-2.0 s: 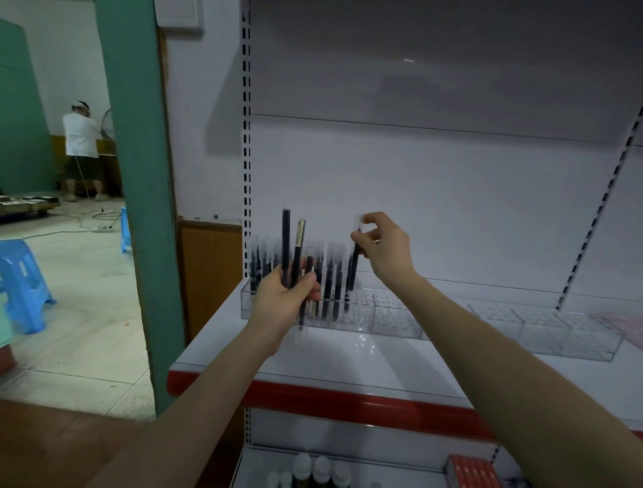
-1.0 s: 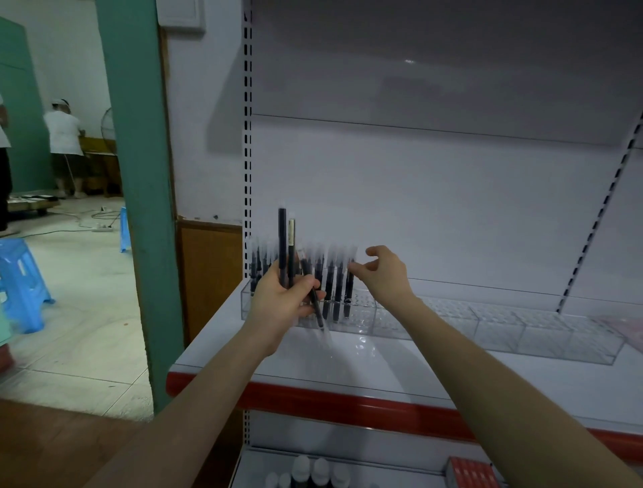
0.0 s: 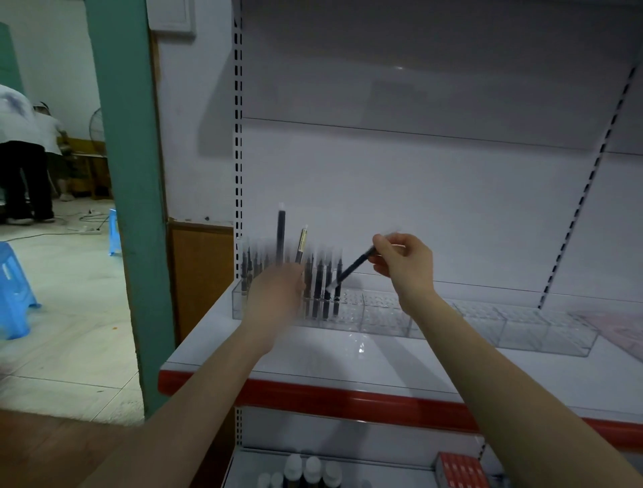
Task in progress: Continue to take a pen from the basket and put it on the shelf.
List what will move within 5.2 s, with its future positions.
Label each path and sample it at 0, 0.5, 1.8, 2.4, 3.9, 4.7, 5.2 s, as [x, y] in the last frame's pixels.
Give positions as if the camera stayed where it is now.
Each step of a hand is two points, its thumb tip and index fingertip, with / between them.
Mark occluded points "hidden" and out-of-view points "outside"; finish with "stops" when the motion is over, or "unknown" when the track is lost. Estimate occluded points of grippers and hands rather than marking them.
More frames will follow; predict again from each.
black pen with clear cap: [357, 264] [344, 271] hidden hidden hidden hidden hidden
black pen with clear cap: [299, 257] [301, 265] [329, 274] [368, 257] [350, 280] stops
black pen with clear cap: [280, 242] [277, 250] [263, 242] [310, 264] [303, 279] [353, 271] [365, 261]
left hand: [298, 266]/[305, 271] [304, 273]/[304, 264] [299, 257]/[299, 259] [299, 274]/[305, 273] [311, 280]/[306, 266] [330, 270]/[330, 267] [355, 361]/[340, 345]
right hand: [377, 236]/[380, 241] [345, 245]/[349, 247] [356, 288]/[355, 286] [377, 232]/[378, 235] [346, 259]/[355, 256] [382, 272]/[383, 273] [376, 229]/[378, 223]

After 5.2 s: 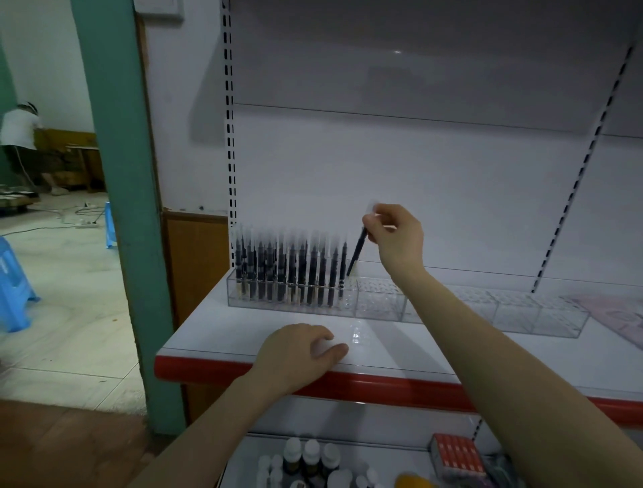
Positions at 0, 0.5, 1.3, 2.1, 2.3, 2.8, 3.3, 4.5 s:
black pen with clear cap: [359, 247] [346, 248] [344, 266] hidden hidden hidden hidden hidden
left hand: [348, 344]/[335, 329] [346, 348]/[333, 349] [345, 346]/[332, 349] [323, 478]/[324, 465] outside outside outside/[326, 483] outside
right hand: [369, 214]/[371, 208] [350, 215]/[351, 210] [347, 244]/[349, 242] [374, 462]/[366, 472] outside outside outside outside

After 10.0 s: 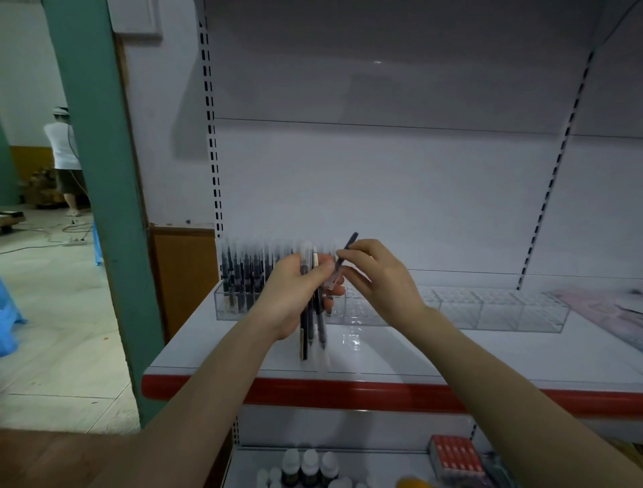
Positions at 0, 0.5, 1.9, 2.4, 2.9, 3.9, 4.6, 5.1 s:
bunch of black pens: [310, 304] [290, 296] [282, 294] [289, 303] [292, 293] hidden hidden hidden
black pen with clear cap: [340, 261] [348, 248] [339, 275] [339, 275] hidden hidden hidden hidden
black pen with clear cap: hidden hidden [317, 259] [361, 243] [343, 259] hidden hidden hidden
black pen with clear cap: hidden hidden hidden hidden [302, 290] [332, 260] [351, 258] [341, 271]
black pen with clear cap: hidden hidden hidden hidden hidden [300, 300] [288, 300] [300, 285]
left hand: [333, 258]/[341, 263] [304, 250]/[308, 247] [283, 246]/[281, 249] [303, 243]/[298, 245] [299, 251]/[296, 232] [295, 254]/[296, 254] [291, 243]/[302, 243] [294, 248]/[293, 238]
right hand: [342, 265]/[338, 255] [348, 239]/[351, 231] [346, 267]/[339, 273] [378, 230]/[379, 231] [345, 246]/[347, 243] [377, 250]/[362, 262] [358, 237]/[361, 228] [342, 254]/[342, 246]

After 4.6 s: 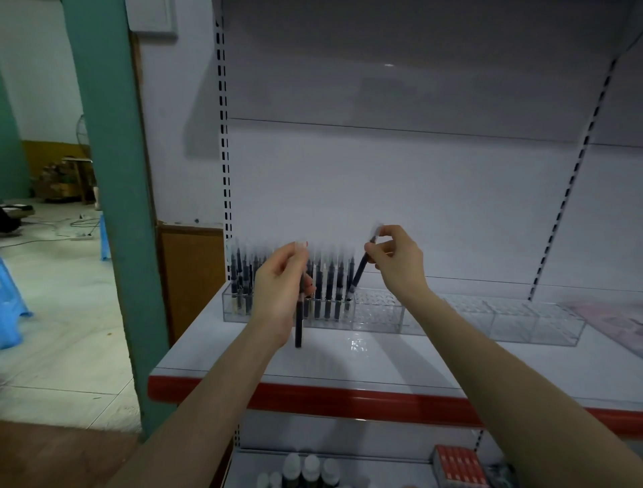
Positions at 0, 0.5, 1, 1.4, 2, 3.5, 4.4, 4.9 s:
black pen with clear cap: [363, 264] [351, 276] [349, 284] hidden hidden hidden hidden hidden
black pen with clear cap: [299, 305] [312, 290] [316, 297] [357, 306] [382, 259] [360, 282] stops
left hand: [304, 247]/[315, 247] [306, 252]/[305, 241] [301, 254]/[294, 233] [345, 261]/[345, 246] [359, 353]/[349, 352] [357, 351]/[349, 354] outside outside
right hand: [370, 242]/[374, 233] [353, 259]/[353, 251] [355, 260]/[364, 251] [352, 296]/[350, 291] [384, 251]/[386, 247] [363, 277]/[363, 274] [362, 464]/[357, 475] outside

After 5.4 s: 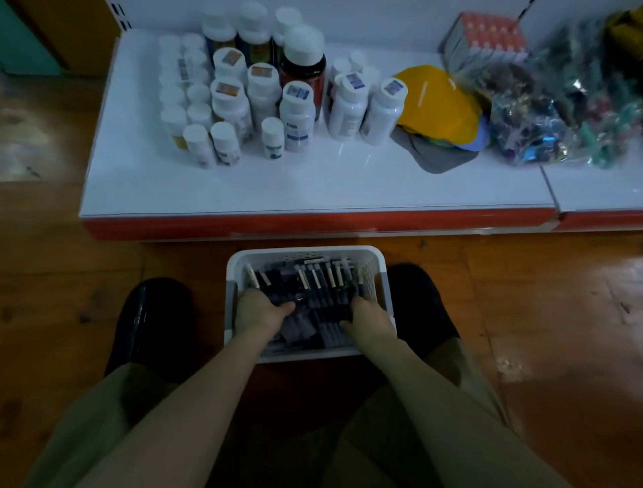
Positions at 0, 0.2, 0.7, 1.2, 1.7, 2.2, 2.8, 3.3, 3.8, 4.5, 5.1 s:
left hand: [294, 303]/[280, 308] [282, 307]/[279, 310] [272, 304]/[272, 305] unknown
right hand: [344, 321]/[349, 318] [340, 319]/[344, 321] [339, 291]/[337, 281] unknown

